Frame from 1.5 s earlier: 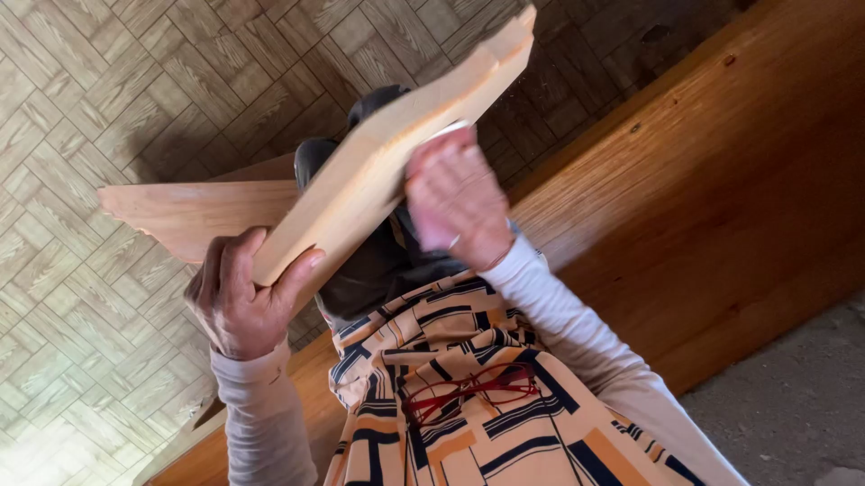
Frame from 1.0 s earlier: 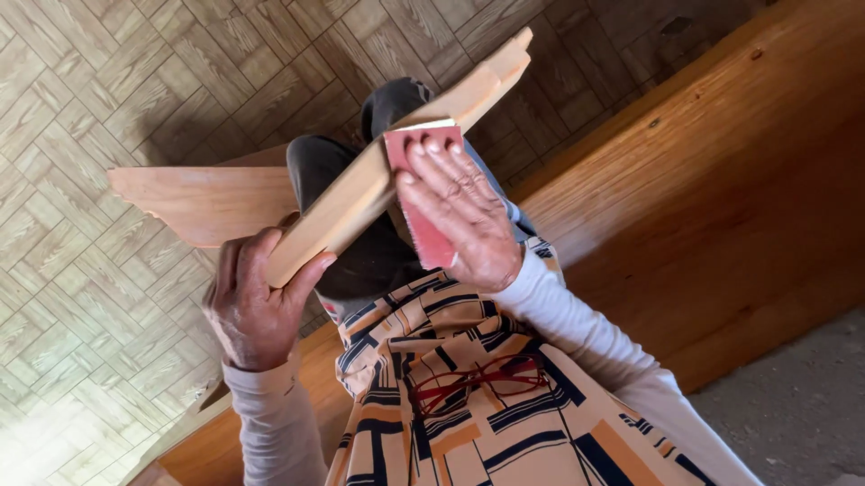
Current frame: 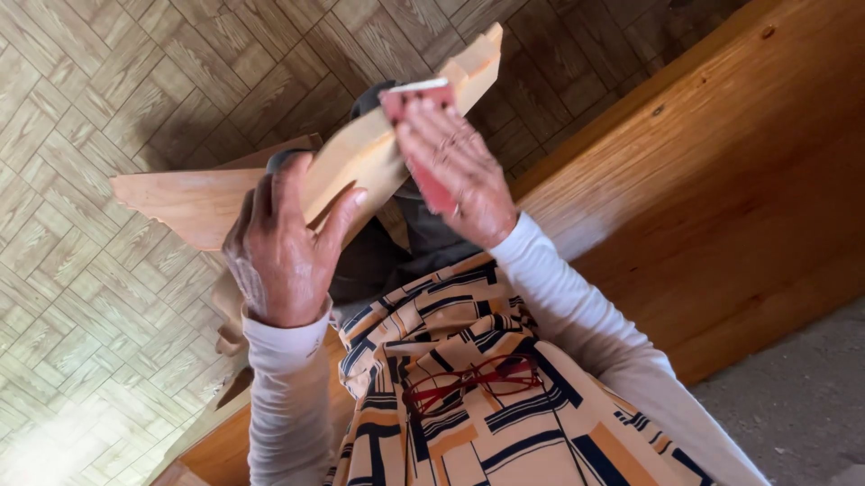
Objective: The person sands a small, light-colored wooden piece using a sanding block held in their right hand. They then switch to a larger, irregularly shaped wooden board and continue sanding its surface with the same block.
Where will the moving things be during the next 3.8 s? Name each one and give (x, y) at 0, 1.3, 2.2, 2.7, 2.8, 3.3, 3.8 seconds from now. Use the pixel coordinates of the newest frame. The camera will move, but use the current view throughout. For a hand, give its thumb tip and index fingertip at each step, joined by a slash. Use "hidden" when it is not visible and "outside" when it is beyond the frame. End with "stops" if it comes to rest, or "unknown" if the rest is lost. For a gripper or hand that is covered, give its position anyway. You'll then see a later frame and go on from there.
red sandpaper sanding block: (423, 142) (503, 82) (521, 68) (536, 51) (544, 38) (500, 71) (491, 80)
left hand: (359, 186)/(303, 159) (353, 187)/(304, 160) (352, 179)/(304, 154) (358, 182)/(313, 156) (356, 183)/(311, 156) (345, 178)/(297, 153) (335, 177)/(286, 154)
right hand: (436, 177)/(407, 130) (508, 107)/(481, 68) (521, 106)/(496, 61) (528, 69)/(510, 37) (538, 72)/(512, 28) (502, 87)/(490, 48) (498, 103)/(477, 65)

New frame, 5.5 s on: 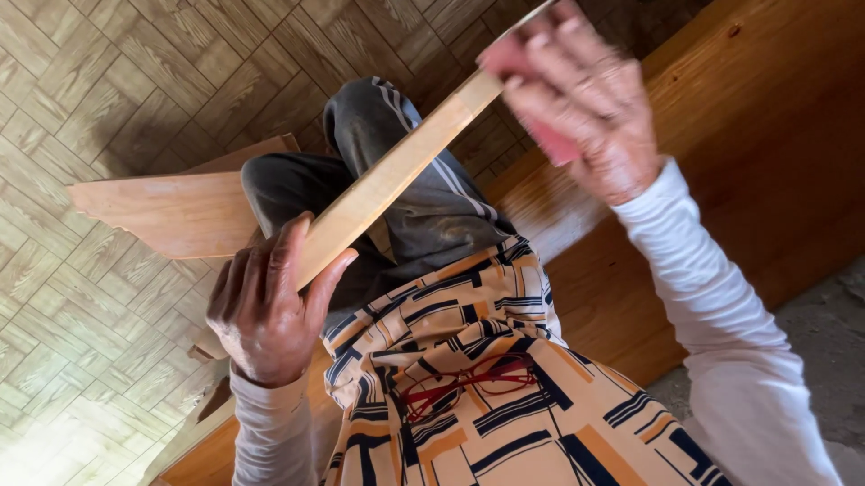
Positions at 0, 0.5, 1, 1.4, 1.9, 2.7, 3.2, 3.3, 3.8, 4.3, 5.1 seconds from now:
light-colored shaped wooden board: (372, 193) (363, 195) (367, 203) (368, 205) (366, 208) (364, 206) (364, 204) (362, 204) (351, 210) (347, 214) (336, 218)
red sandpaper sanding block: (538, 81) (482, 92) (507, 86) (510, 62) (513, 74) (516, 66) (541, 46) (523, 47) (527, 64) (547, 31) (426, 126)
right hand: (534, 108)/(517, 82) (465, 143)/(469, 89) (512, 116)/(467, 104) (534, 89)/(477, 87) (549, 100)/(471, 94) (536, 90)/(475, 85) (533, 73)/(483, 61) (531, 84)/(472, 72) (543, 92)/(488, 78) (555, 60)/(506, 42) (454, 206)/(402, 136)

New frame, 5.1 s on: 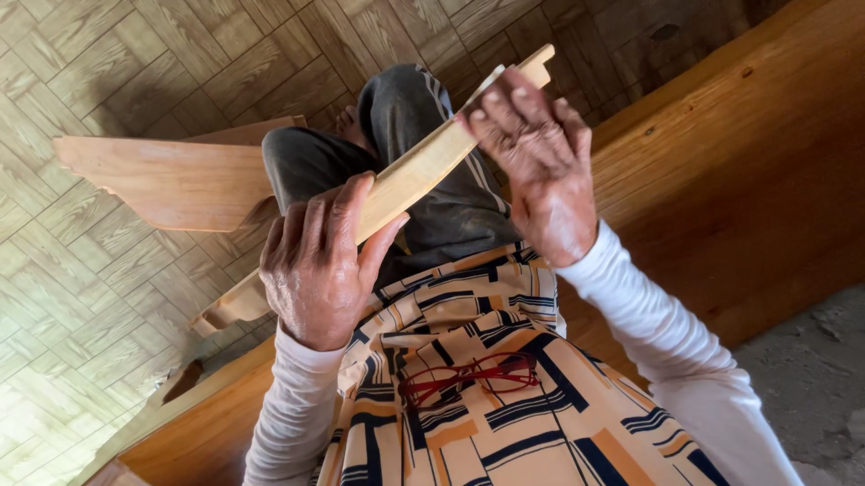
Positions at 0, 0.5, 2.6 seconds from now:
red sandpaper sanding block: (497, 105) (489, 147) (590, 62)
left hand: (403, 212)/(364, 178) (412, 216)/(374, 181) (426, 213)/(387, 174)
right hand: (514, 187)/(469, 113) (560, 173)/(485, 132) (575, 90)/(530, 72)

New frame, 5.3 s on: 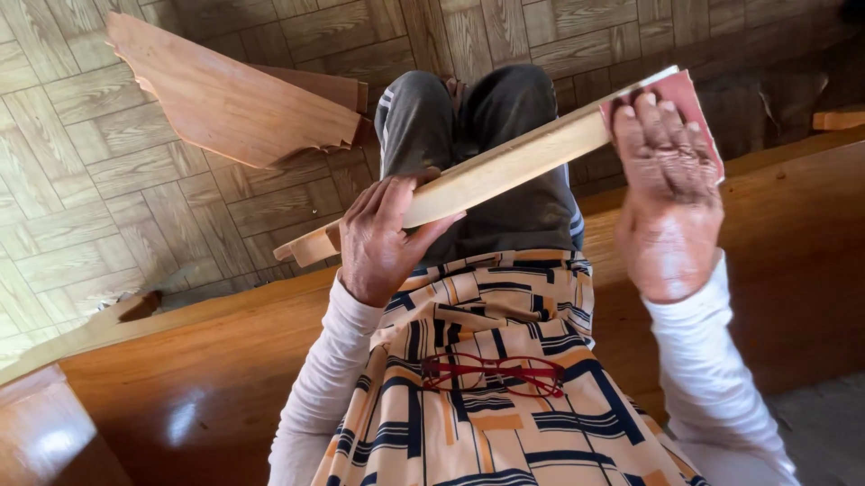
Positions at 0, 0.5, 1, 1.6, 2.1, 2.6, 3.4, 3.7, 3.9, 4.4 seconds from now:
light-colored shaped wooden board: (480, 178) (486, 172) (503, 158) (518, 151) (424, 192) (424, 185) (457, 178) (452, 179) (443, 178) (469, 190)
red sandpaper sanding block: (665, 119) (651, 87) (639, 96) (637, 93) (483, 147) (486, 143) (576, 89) (584, 80) (588, 80) (615, 79)
left hand: (457, 208)/(427, 182) (450, 210)/(425, 179) (455, 207)/(424, 169) (461, 189)/(460, 141) (442, 202)/(407, 171) (441, 210)/(402, 182) (439, 214)/(402, 181) (343, 267)/(272, 220) (326, 275)/(267, 228) (380, 275)/(342, 246)
right hand: (640, 151)/(605, 126) (646, 138)/(610, 88) (627, 145)/(604, 97) (649, 126)/(636, 63) (515, 197)/(448, 164) (518, 188)/(444, 169) (602, 138)/(555, 94) (614, 133)/(563, 91) (621, 147)/(569, 84) (644, 155)/(608, 86)

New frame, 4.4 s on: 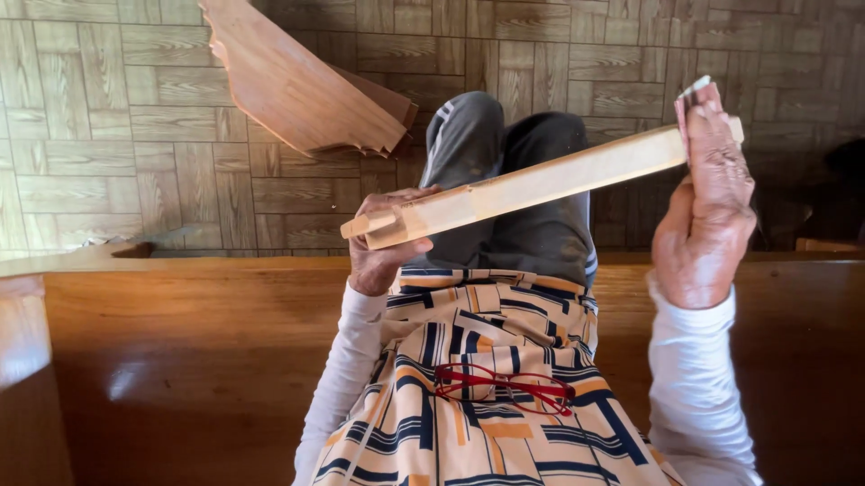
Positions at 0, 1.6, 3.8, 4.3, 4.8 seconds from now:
light-colored shaped wooden board: (541, 182) (629, 210) (607, 204) (577, 205) (590, 209)
red sandpaper sanding block: (696, 111) (835, 171) outside (801, 151) (734, 146)
left hand: (426, 248)/(400, 212) (559, 286)/(532, 223) (562, 271)/(537, 208) (558, 255)/(532, 202) (563, 263)/(540, 207)
right hand: (702, 182)/(694, 111) (776, 209)/(753, 146) (835, 186)/(753, 126) (720, 216)/(667, 172) (676, 199)/(629, 166)

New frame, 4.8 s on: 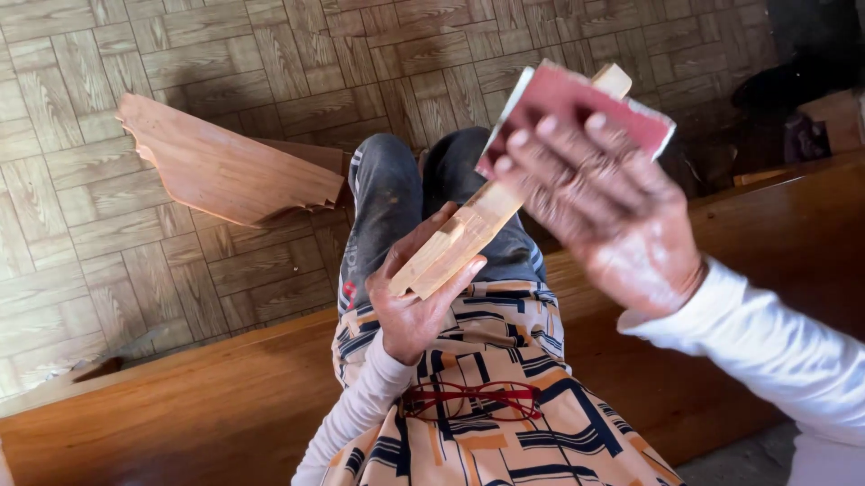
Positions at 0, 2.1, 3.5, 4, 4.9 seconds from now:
light-colored shaped wooden board: (489, 209) (482, 235) (495, 203) (477, 211) (498, 192)
red sandpaper sanding block: (574, 124) (575, 152) (630, 118) (585, 180) (642, 102)
left hand: (482, 264)/(446, 220) (468, 286)/(437, 237) (475, 274)/(436, 222) (470, 283)/(437, 231) (458, 269)/(428, 218)
right hand: (552, 180)/(495, 165) (574, 207)/(504, 186) (581, 177)/(521, 158) (574, 215)/(542, 192) (614, 138)/(556, 131)

